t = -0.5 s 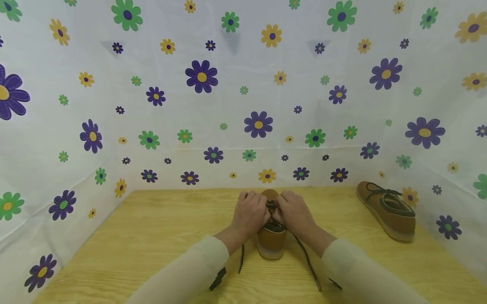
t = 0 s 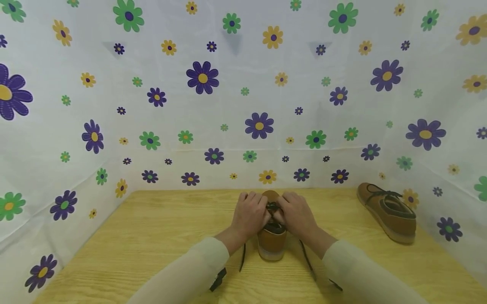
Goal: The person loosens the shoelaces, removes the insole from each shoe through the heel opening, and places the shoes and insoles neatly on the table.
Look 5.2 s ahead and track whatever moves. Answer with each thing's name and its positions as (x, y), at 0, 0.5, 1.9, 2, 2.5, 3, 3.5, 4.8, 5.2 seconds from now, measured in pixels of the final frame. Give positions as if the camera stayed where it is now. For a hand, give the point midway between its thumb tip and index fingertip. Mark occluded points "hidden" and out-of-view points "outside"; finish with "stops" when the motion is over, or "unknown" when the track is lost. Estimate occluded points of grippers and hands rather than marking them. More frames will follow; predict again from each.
left hand: (256, 202) (254, 202) (245, 203) (244, 204) (244, 207) (243, 208) (242, 208) (232, 218) (229, 220)
right hand: (269, 205) (270, 204) (280, 208) (281, 208) (282, 210) (283, 212) (283, 213) (284, 214) (285, 217)

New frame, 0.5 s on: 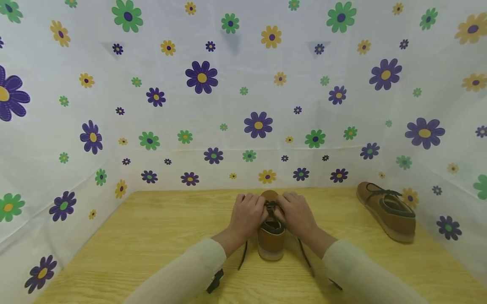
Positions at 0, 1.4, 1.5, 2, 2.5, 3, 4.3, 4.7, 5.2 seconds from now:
left hand: (253, 201) (244, 203) (244, 203) (243, 206) (243, 208) (241, 207) (232, 218) (228, 220) (221, 224)
right hand: (269, 203) (279, 207) (280, 207) (282, 210) (282, 211) (282, 213) (283, 214) (284, 216) (290, 225)

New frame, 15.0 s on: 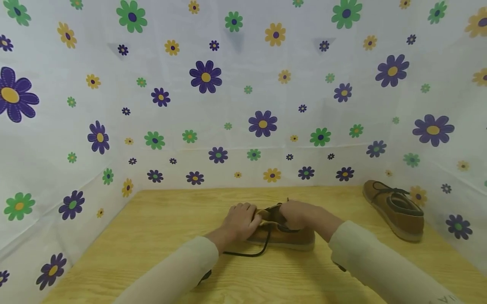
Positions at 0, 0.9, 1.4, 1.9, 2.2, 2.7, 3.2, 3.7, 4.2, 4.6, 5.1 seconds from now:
tan insole: hidden hidden hidden hidden (286, 221) (284, 219) (286, 218) (286, 217) (288, 216) (293, 214) (296, 213)
right hand: (268, 219) (273, 213) (275, 219) (273, 217) (271, 214) (272, 210) (271, 206) (275, 203) (284, 202) (291, 201) (296, 200)

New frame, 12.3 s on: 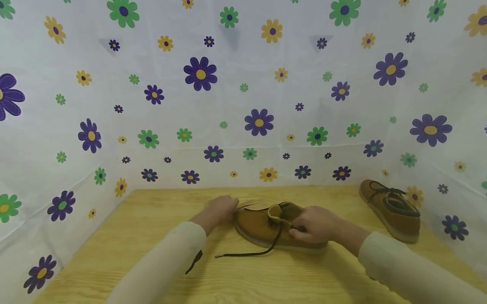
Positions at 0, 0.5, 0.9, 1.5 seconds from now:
brown lace-up shoe: (279, 229) (295, 226) stops
tan insole: (242, 204) (236, 211) (230, 221) (232, 218)
left hand: (227, 205) (228, 214) (222, 215) (229, 226)
right hand: (287, 228) (298, 223) (298, 221) (297, 218)

